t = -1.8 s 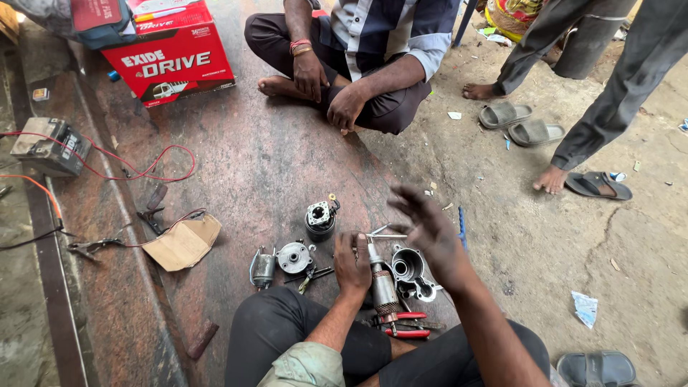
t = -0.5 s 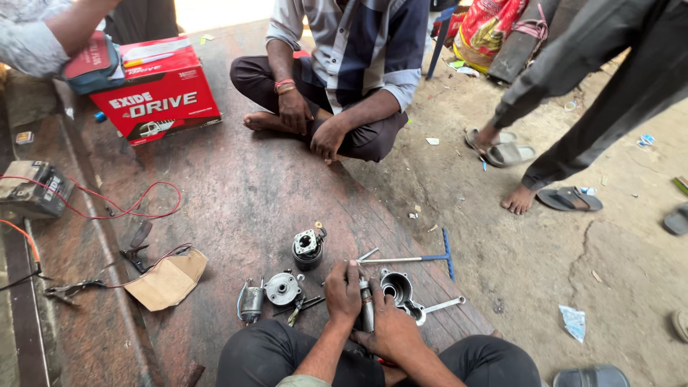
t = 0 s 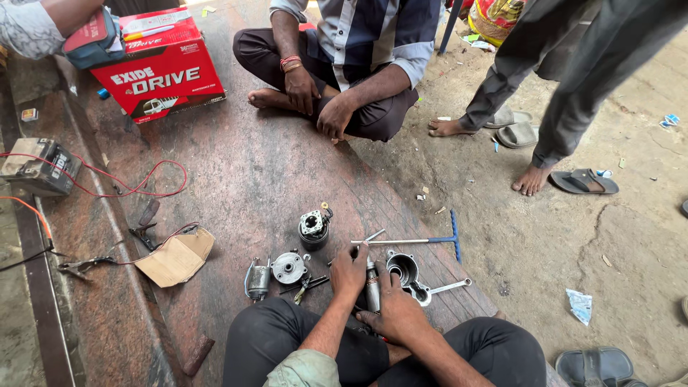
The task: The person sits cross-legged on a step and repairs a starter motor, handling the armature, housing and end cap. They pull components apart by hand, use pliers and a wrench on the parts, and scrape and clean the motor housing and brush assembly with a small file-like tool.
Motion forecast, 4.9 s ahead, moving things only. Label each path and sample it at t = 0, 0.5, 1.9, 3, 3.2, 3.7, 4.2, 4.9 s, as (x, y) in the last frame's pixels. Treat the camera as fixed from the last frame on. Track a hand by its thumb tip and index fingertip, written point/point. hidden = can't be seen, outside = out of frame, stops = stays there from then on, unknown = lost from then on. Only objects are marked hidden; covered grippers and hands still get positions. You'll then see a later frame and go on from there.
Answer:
starter motor armature with copper windings: (372, 290) (373, 283) (388, 273) (376, 287) (374, 289) (374, 293) (373, 294) (374, 304)
left hand: (365, 243)/(354, 246) (366, 235)/(368, 250) (386, 226)/(377, 237) (361, 232)/(378, 242) (357, 235)/(375, 245) (366, 241)/(370, 254) (356, 239)/(373, 249) (364, 246)/(369, 259)
right hand: (360, 319)/(384, 261) (366, 313)/(387, 254) (383, 315)/(400, 251) (372, 331)/(385, 271) (371, 334)/(386, 274) (370, 338)/(387, 278) (372, 338)/(385, 279) (372, 345)/(385, 285)

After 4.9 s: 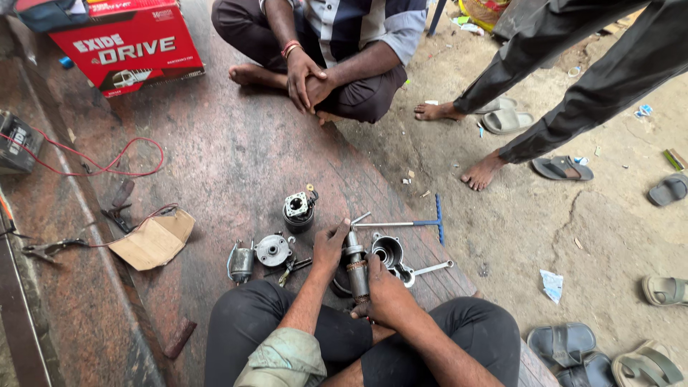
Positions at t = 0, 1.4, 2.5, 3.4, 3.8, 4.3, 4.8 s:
starter motor armature with copper windings: (358, 275) (347, 275) (346, 271) (348, 247) (334, 239) (361, 272) (361, 272)
left hand: (349, 217)/(354, 231) (330, 212)/(350, 224) (330, 212)/(345, 224) (335, 184)/(341, 193) (318, 178)/(323, 186) (311, 186)/(309, 186) (322, 217)/(318, 218)
right hand: (355, 316)/(370, 257) (346, 323)/(360, 258) (339, 319)/(357, 250) (342, 293)/(359, 226) (323, 283)/(347, 219) (375, 270)/(397, 225) (441, 309)/(462, 296)

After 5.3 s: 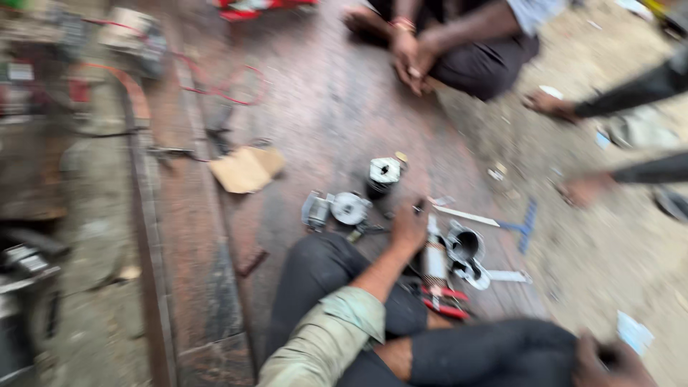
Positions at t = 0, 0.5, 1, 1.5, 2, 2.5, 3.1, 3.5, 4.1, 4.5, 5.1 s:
starter motor armature with copper windings: (434, 260) (434, 260) (434, 260) (436, 260) (440, 269) (440, 272) (442, 270) (449, 275) (457, 285) (458, 302) (458, 302)
left hand: (433, 197)/(426, 194) (438, 227)/(434, 230) (454, 224)/(449, 222) (469, 232)/(464, 228) (477, 243)/(473, 236) (471, 243)/(471, 245) (473, 243)/(471, 246) (474, 244)/(474, 247) (477, 242)/(476, 247) (437, 292)/(416, 266) (376, 315)/(369, 278)
right hand: (587, 317)/(601, 328) (548, 278)/(509, 272) (466, 268)/(470, 260) (440, 278)/(470, 259) (445, 286)/(472, 269) (440, 291)/(467, 267) (451, 288)/(467, 269) (457, 288)/(472, 270) (456, 289)/(472, 270) (551, 357)/(581, 343) outside

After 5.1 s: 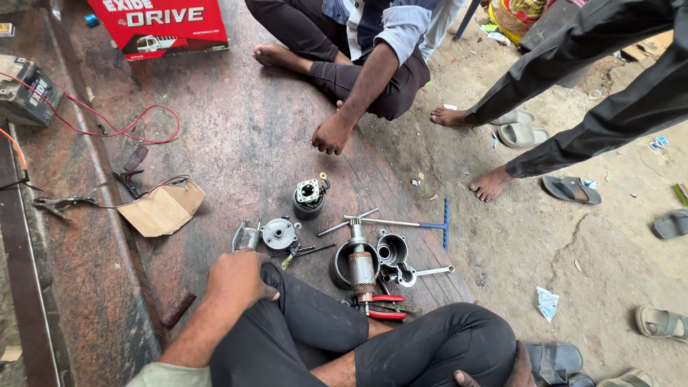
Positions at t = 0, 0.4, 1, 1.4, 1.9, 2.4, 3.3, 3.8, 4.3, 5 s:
starter motor armature with copper windings: (361, 268) (361, 268) (361, 268) (361, 258) (357, 257) (354, 258) (351, 252) (345, 253) (338, 258) (334, 259)
left hand: (274, 299)/(265, 262) (257, 281)/(261, 257) (360, 232)/(355, 221) (363, 218)/(355, 208) (378, 234)/(355, 204) (374, 239)/(352, 206) (368, 230)/(356, 189) (358, 234)/(348, 192) (351, 233)/(341, 185) (347, 236)/(335, 192)
right hand: (456, 369)/(527, 338) (460, 360)/(509, 325) (386, 275)/(402, 238) (349, 269)/(371, 236) (341, 291)/(377, 242) (339, 291)/(373, 241) (340, 296)/(371, 240) (331, 297)/(368, 236) (329, 301)/(358, 242) (322, 301)/(357, 240)

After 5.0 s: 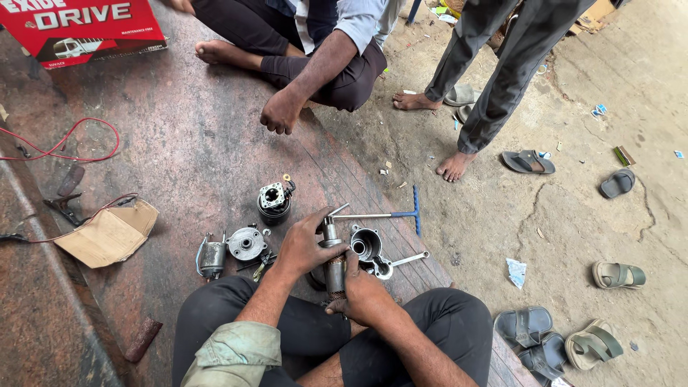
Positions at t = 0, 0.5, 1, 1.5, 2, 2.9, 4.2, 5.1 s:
left hand: (347, 247)/(331, 204) (341, 243)/(324, 195) (345, 247)/(331, 205) (346, 250)/(333, 211) (350, 246)/(327, 211) (352, 243)/(340, 209) (353, 242)/(344, 202) (355, 244)/(344, 211)

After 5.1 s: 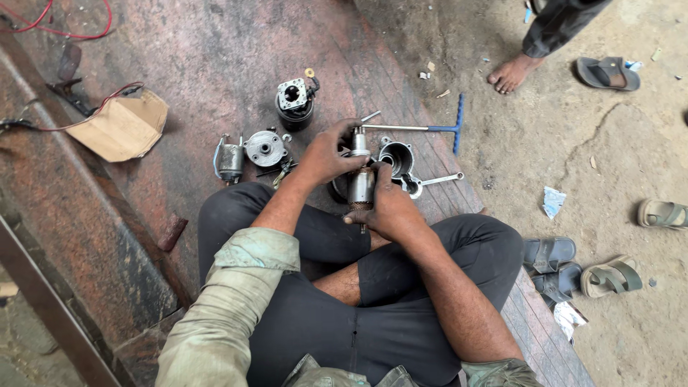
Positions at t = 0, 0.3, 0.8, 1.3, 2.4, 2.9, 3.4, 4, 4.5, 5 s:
round silver end cap: (264, 148) (264, 148) (264, 148) (264, 148) (307, 175) (359, 203) (371, 219) (419, 252) (403, 258) (382, 261)
thin dark file-like blade: hidden hidden (384, 215) (384, 215) (385, 211) (416, 226) (429, 238) (460, 273) hidden hidden
left hand: (375, 155)/(365, 113) (367, 139)/(347, 108) (283, 206)/(259, 183) (283, 182)/(264, 143) (314, 190)/(304, 153) (358, 214)/(353, 176) (372, 230)/(371, 190) (435, 265)/(413, 223) (416, 270)/(404, 230) (388, 262)/(378, 227)
right hand: (348, 221)/(378, 168) (350, 219)/(371, 162) (443, 235)/(473, 213) (445, 225)/(466, 212) (401, 212)/(401, 210) (430, 229)/(435, 229) (449, 229)/(458, 227) (478, 255)/(505, 244) (451, 258)/(454, 256) (404, 251)/(397, 243)

